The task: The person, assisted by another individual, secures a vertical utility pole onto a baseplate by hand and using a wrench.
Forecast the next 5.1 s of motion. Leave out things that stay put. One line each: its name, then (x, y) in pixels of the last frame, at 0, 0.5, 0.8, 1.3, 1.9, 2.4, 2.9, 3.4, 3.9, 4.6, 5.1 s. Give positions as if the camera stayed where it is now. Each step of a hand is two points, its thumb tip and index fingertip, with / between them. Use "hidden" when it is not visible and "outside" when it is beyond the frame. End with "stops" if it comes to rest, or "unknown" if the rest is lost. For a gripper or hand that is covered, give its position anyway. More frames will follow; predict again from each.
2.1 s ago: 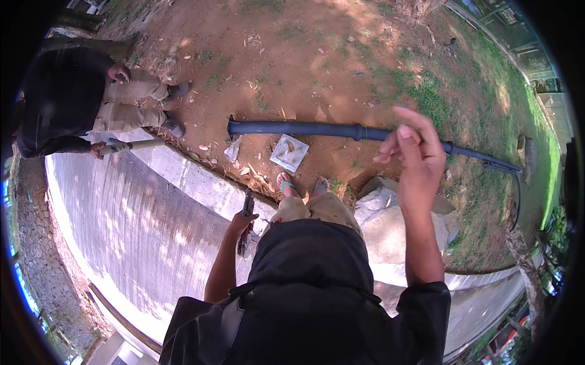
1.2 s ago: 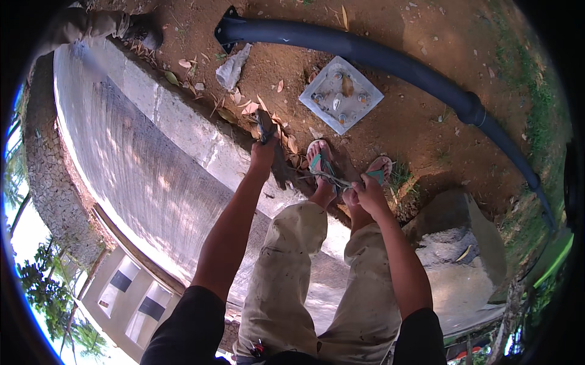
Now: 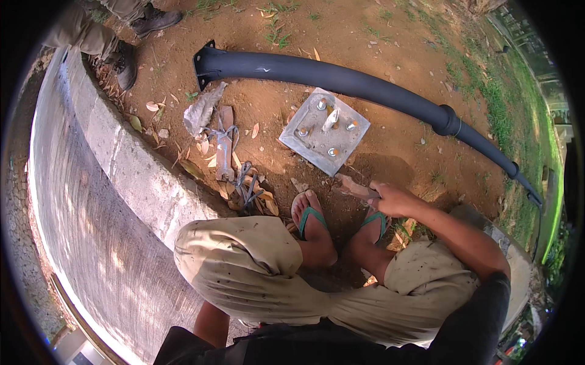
rusty flat wrench with white string: (357, 190) (376, 200) (395, 199) (338, 190) (338, 176) (348, 173) (352, 176) (351, 169) (351, 171) (348, 177) (367, 151)
left hand: (200, 244)/(196, 253) (203, 240)/(201, 246) (207, 245)/(206, 247) (131, 215)/(125, 191) (322, 169)/(320, 156) (334, 184)/(331, 163) (335, 190)/(337, 166) (348, 187)/(348, 186) (362, 182)/(362, 187) (361, 188)/(362, 186) (372, 178)/(372, 176)
right hand: (370, 199)/(375, 191) (400, 218)/(406, 204) (406, 210)/(412, 198) (337, 202)/(337, 206) (339, 191)/(340, 197) (345, 189)/(355, 183) (353, 190)/(356, 184) (355, 186)/(362, 181) (362, 185)/(367, 185) (361, 192)/(365, 191) (375, 177)/(380, 173)

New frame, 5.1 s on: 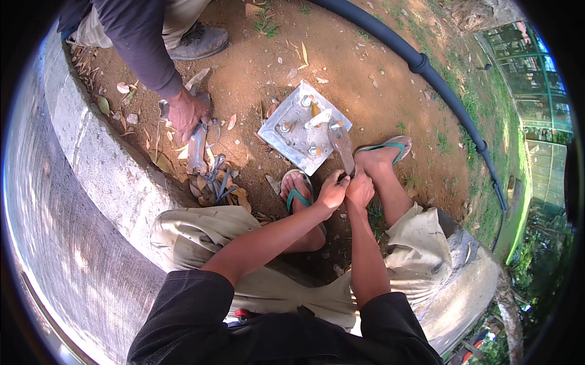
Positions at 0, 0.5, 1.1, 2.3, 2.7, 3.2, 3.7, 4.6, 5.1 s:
rusty flat wrench with white string: (343, 148) (339, 151) (346, 151) (373, 135) (370, 144) (361, 146) (354, 146) (337, 158) (331, 148)
left hand: (348, 175)/(346, 173) (353, 175)/(340, 167) (371, 187)/(347, 166) (348, 166)/(331, 131) (349, 178)/(331, 152) (332, 184)/(337, 169) (352, 150)/(350, 127) (335, 165)/(327, 150) (341, 174)/(334, 155)
right hand: (350, 174)/(355, 170) (342, 171)/(348, 169) (350, 169)/(358, 167) (361, 153)/(360, 152) (358, 161)/(361, 163) (352, 165)/(358, 165) (350, 166)/(358, 163) (340, 178)/(350, 172) (335, 173)/(344, 164)

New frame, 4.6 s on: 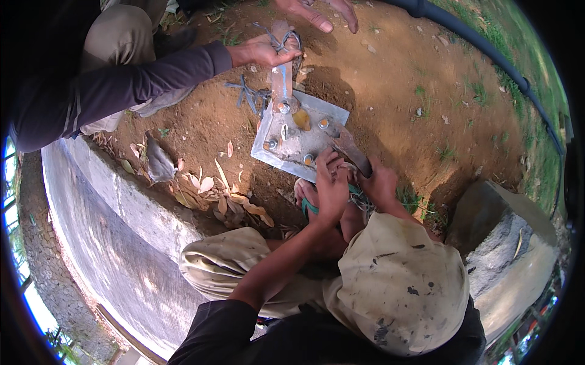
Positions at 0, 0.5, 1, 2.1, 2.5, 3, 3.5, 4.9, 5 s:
rusty flat wrench with white string: (350, 151) (339, 142) (340, 144) (336, 153) (331, 152) (331, 154) (337, 152) stops
left hand: (342, 164)/(331, 148) (351, 172)/(341, 151) (367, 195)/(350, 162) (344, 198)/(330, 173) (337, 193)/(326, 173) (336, 194)/(320, 174) (362, 197)/(354, 182) (343, 191)/(341, 186) (348, 190)/(347, 184)
right hand: (358, 172)/(369, 162) (350, 168)/(359, 155) (352, 167)/(360, 151) (331, 178)/(347, 171) (320, 180)/(337, 170) (322, 184)/(338, 170) (340, 180)/(348, 162) (332, 179)/(342, 171) (337, 177)/(344, 168)

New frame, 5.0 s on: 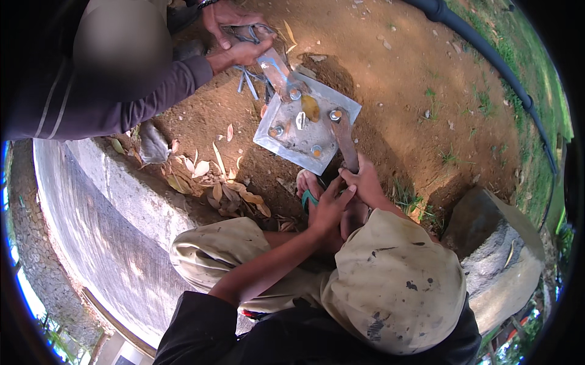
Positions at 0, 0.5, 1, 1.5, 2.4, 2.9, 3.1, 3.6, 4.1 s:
rusty flat wrench with white string: (345, 143) (360, 122) (351, 152) (342, 147) (353, 133) (354, 147) (345, 146) (356, 134) (362, 138)
left hand: (352, 187)/(350, 179) (412, 139)/(412, 140) (362, 179)/(360, 167) (343, 174)/(341, 165) (395, 182)/(386, 159) (376, 198)/(361, 174) (363, 207)/(342, 171) (367, 203)/(356, 171) (365, 189)/(361, 168)
right hand: (341, 171)/(348, 163) (388, 140)/(378, 125) (350, 182)/(351, 172) (335, 176)/(339, 167) (375, 159)/(369, 143) (365, 177)/(365, 165) (344, 176)/(347, 170) (375, 159)/(371, 148) (377, 169)/(378, 161)

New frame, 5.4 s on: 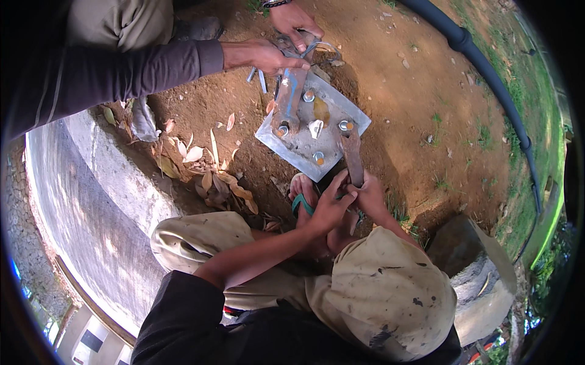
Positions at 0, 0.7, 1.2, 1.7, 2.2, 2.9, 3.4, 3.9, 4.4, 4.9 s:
rusty flat wrench with white string: (352, 155) (355, 152) (359, 154) (361, 147) (354, 100) (355, 104) (398, 106) (359, 166) (343, 156) (333, 152)
left hand: (354, 194)/(349, 169) (358, 195)/(351, 169) (362, 198)/(356, 169) (364, 196)/(360, 168) (364, 201)/(368, 188) (365, 196)/(368, 180) (364, 197)/(369, 177) (337, 160)/(339, 149) (329, 154)/(331, 142) (309, 149)/(311, 141)
right hand: (347, 185)/(349, 178) (356, 183)/(355, 173) (362, 184)/(359, 174) (372, 177)/(371, 168) (375, 80)/(359, 73) (370, 78)/(365, 76) (416, 126)/(418, 115) (350, 194)/(357, 193) (328, 181)/(334, 185) (323, 182)/(319, 172)

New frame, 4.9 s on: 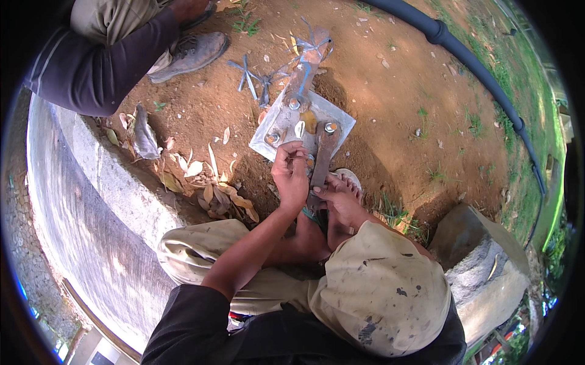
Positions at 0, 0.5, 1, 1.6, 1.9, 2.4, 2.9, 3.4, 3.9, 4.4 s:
rusty flat wrench with white string: (324, 155) (324, 158) (325, 156) (355, 138) (392, 147) (478, 168) (249, 199) (260, 152) (255, 142) (250, 145)
left hand: (300, 153)/(301, 145) (308, 147)/(310, 140) (313, 150)/(313, 141) (313, 153)/(315, 144) (311, 163)/(309, 155) (253, 187)/(255, 171) (170, 189)/(172, 175) (251, 162)/(250, 151) (220, 144)/(219, 137) (216, 140)/(206, 134)
right hand: (317, 184)/(313, 175) (312, 193)/(307, 180) (314, 190)/(310, 178) (371, 154)/(379, 160) (408, 164)/(406, 174) (426, 197)/(407, 147) (245, 204)/(246, 197) (245, 167)/(244, 161) (238, 140)/(243, 131) (230, 132)/(222, 137)

